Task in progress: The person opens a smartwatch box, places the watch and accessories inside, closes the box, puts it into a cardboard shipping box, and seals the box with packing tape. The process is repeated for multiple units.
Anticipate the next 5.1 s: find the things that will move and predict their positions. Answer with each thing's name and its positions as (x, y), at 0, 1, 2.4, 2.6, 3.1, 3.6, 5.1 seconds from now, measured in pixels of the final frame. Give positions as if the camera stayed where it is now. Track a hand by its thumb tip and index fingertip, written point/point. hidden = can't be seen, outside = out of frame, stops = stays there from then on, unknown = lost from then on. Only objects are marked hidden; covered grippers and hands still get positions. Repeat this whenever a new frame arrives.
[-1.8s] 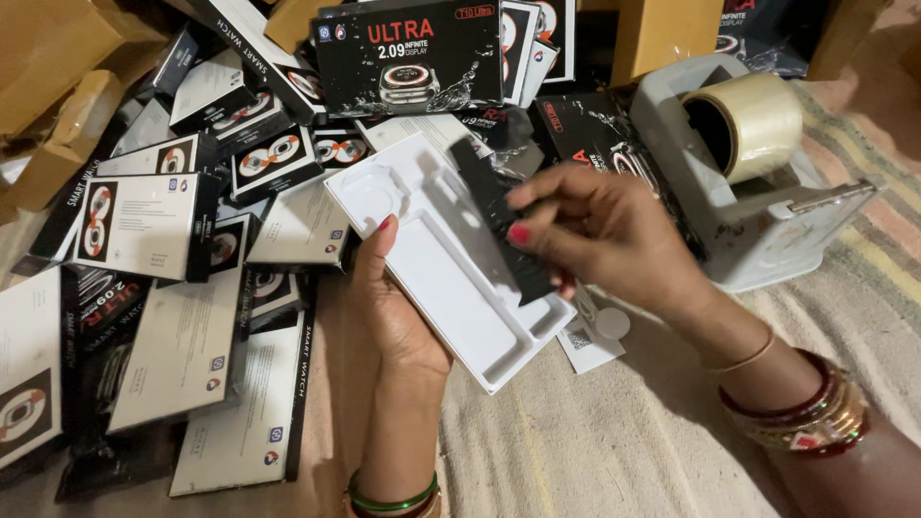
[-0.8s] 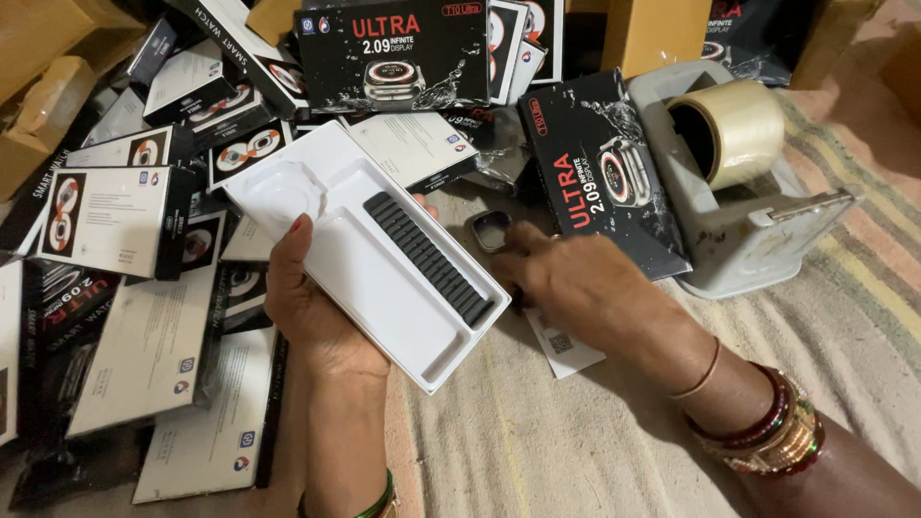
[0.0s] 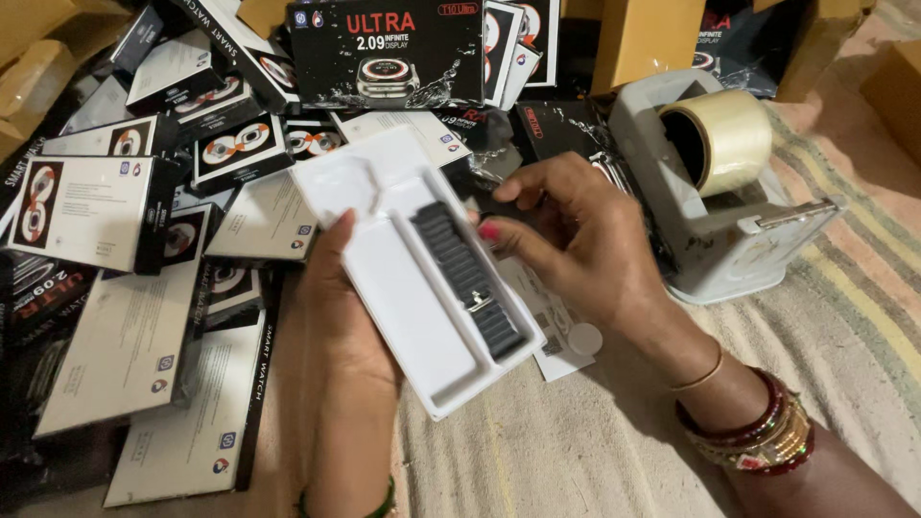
white smartwatch box tray: (417, 270) (342, 255) (509, 317) (507, 314) (480, 301) (431, 298) (393, 270)
black ribbed watch strap: (449, 252) (384, 236) (542, 340) (536, 331) (510, 302) (462, 299) (427, 251)
black watch strap with buckle: (482, 302) (423, 279) (547, 371) (544, 365) (521, 348) (473, 345) (464, 288)
smartwatch body: hidden (499, 218) (464, 210) (463, 212) (436, 200) (389, 200) (313, 200)
white charging cable with puck: (578, 334) (578, 334) (578, 334) (578, 334) (578, 334) (572, 358) (432, 331)
white paper leaflet: (550, 325) (550, 325) (550, 325) (550, 325) (550, 325) (550, 325) (502, 214)
left hand: (356, 215)/(412, 191) (261, 215)/(343, 168) (427, 217)/(498, 215) (422, 213)/(491, 205) (391, 206)/(470, 210) (343, 206)/(397, 184) (274, 226)/(345, 184)
right hand: (493, 218)/(498, 196) (518, 198)/(485, 199) (483, 240)/(457, 201) (483, 234)/(467, 192) (510, 188)/(521, 180) (536, 320)/(522, 279) (549, 182)/(550, 162)

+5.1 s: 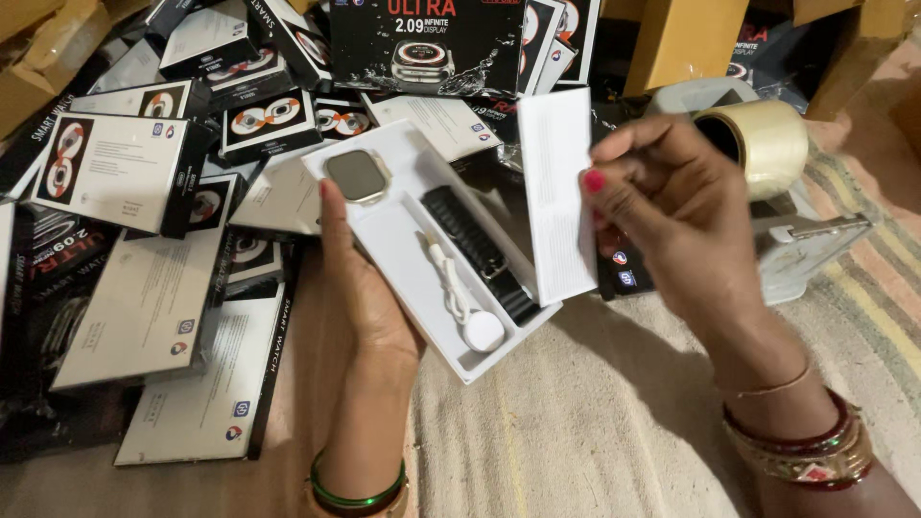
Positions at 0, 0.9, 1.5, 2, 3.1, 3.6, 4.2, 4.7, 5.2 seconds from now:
white smartwatch box tray: (429, 250) (445, 253) (446, 289) (429, 289) (474, 302) (515, 281) (561, 257) (584, 232) hidden
black watch strap with buckle: (497, 273) (531, 308) hidden hidden hidden hidden hidden hidden hidden
white paper leaflet: (558, 194) (470, 238) hidden hidden hidden hidden hidden hidden hidden
black ULTRA smartwatch box lid: (619, 230) (590, 161) (457, 220) (442, 226) (470, 243) (535, 231) (567, 242) (586, 238) (598, 246)
left hand: (322, 194)/(387, 162) (329, 199)/(426, 160) (357, 205)/(432, 172) (335, 215)/(399, 170) (423, 211)/(431, 192) (398, 201)/(399, 182) (449, 240)/(436, 201) (465, 215)/(463, 180) (757, 68)/outside
right hand: (595, 173)/(597, 153) (618, 238)/(623, 160) (481, 318)/(481, 216) (479, 339)/(481, 201) (560, 343)/(580, 233) (675, 244)/(688, 176) (673, 276)/(667, 234) (667, 286)/(694, 226) (655, 250)/(661, 238)

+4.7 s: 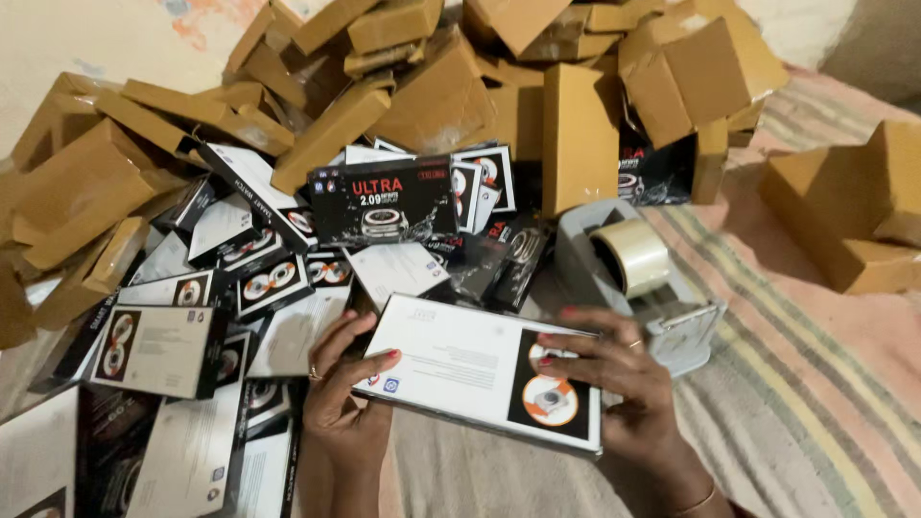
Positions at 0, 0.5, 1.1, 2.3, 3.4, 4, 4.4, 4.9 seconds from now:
black ULTRA smartwatch box lid: (482, 377) (517, 358) (526, 349) (628, 369) (658, 392) (657, 403) (657, 412) (637, 416)
brown cardboard shipping box: (581, 138) (581, 138) (462, 98) (433, 434) (435, 445) (432, 452) stops
left hand: (405, 365)/(396, 349) (589, 230)/(543, 187) (502, 152)/(468, 156) (546, 483)/(526, 399) (544, 439)/(529, 409) (563, 463)/(521, 384) (572, 477)/(514, 371) (572, 513)/(511, 365)
right hand: (542, 401)/(546, 361) (556, 358)/(566, 342) (561, 349)/(568, 325) (699, 422)/(771, 368) (730, 447)/(815, 397) (727, 449)/(815, 406) (728, 449)/(816, 391) (702, 415)/(734, 330)

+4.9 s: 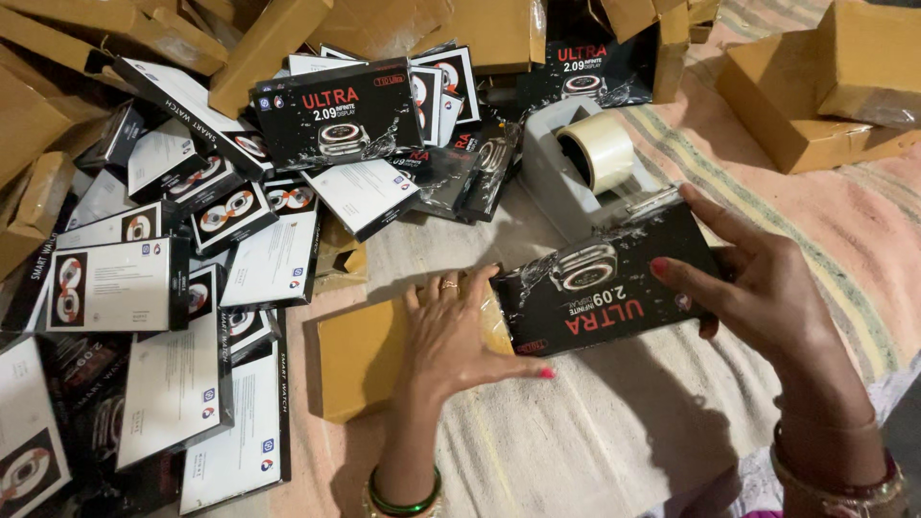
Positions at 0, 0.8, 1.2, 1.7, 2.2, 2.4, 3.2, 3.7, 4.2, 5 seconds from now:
left hand: (550, 376)/(486, 261) (489, 389)/(486, 270) (497, 387)/(471, 251) (508, 372)/(487, 276) (506, 392)/(478, 258) (509, 392)/(481, 258) (499, 397)/(498, 313) (499, 395)/(492, 322) stops
right hand: (661, 271)/(689, 194) (500, 360)/(497, 300) (523, 346)/(500, 313) (518, 335)/(538, 277) (517, 335)/(508, 316) (516, 335)/(507, 325) (526, 349)/(528, 294) (620, 212)/(672, 182) (689, 178)/(689, 175) (671, 235)/(683, 237)

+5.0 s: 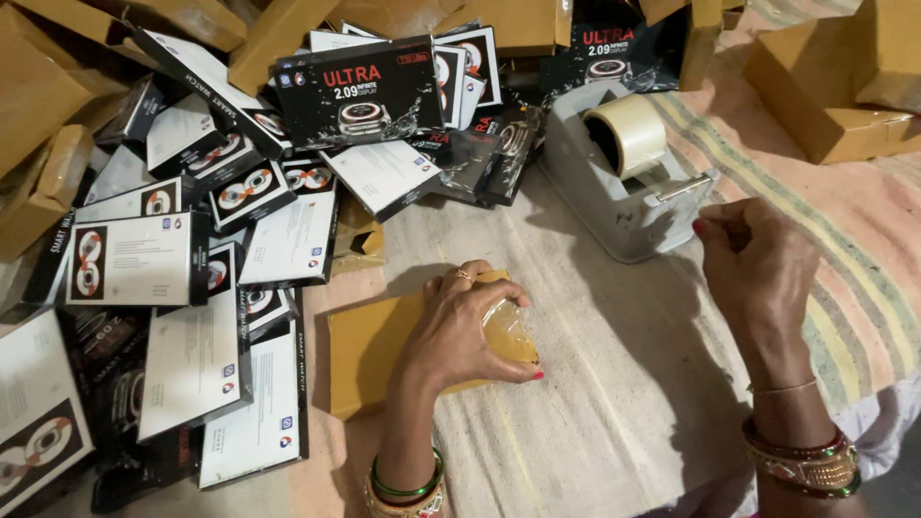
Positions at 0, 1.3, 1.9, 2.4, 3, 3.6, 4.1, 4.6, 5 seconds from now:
brown cardboard shipping box: (430, 344) (445, 297) (443, 303) (464, 300) (481, 309) (495, 306) (461, 265) (493, 289) (486, 293)
left hand: (525, 380)/(518, 311) (541, 258)/(448, 177) (521, 256)/(447, 184) (482, 252)/(453, 181) (470, 325)/(432, 275) (423, 306)/(421, 304) (389, 332)/(389, 335) (464, 338)/(446, 297) (459, 341)/(444, 303)
right hand: (706, 224)/(718, 227) (496, 201)/(504, 189) (480, 214)/(481, 195) (489, 211)/(478, 186) (526, 229)/(537, 207) (431, 349)/(438, 273) (546, 211)/(545, 171) (463, 340)/(451, 274) (523, 281)/(511, 233)

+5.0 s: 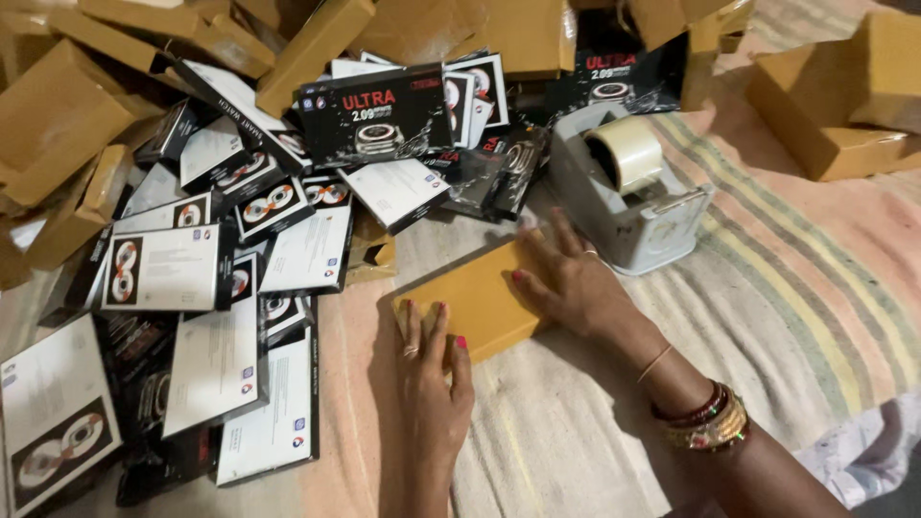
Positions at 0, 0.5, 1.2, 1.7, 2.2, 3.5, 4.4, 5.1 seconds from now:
brown cardboard shipping box: (482, 299) (575, 281) (767, 104) (858, 84) stops
black ULTRA smartwatch box: (374, 117) (374, 117) (374, 117) (374, 117) (374, 117) (493, 325) (501, 307) (495, 323)
left hand: (458, 345)/(444, 310) (418, 354)/(381, 313) (442, 356)/(410, 317) (446, 355)/(414, 317) (453, 351)/(423, 316) (436, 336)/(419, 314) (441, 366)/(408, 338) (525, 147)/(510, 106)
right hand: (519, 290)/(507, 245) (627, 254)/(631, 196) (858, 114)/(866, 107) (902, 102)/outside (830, 115)/(819, 105) (541, 286)/(551, 245) (578, 265)/(564, 257) (545, 398)/(516, 282)

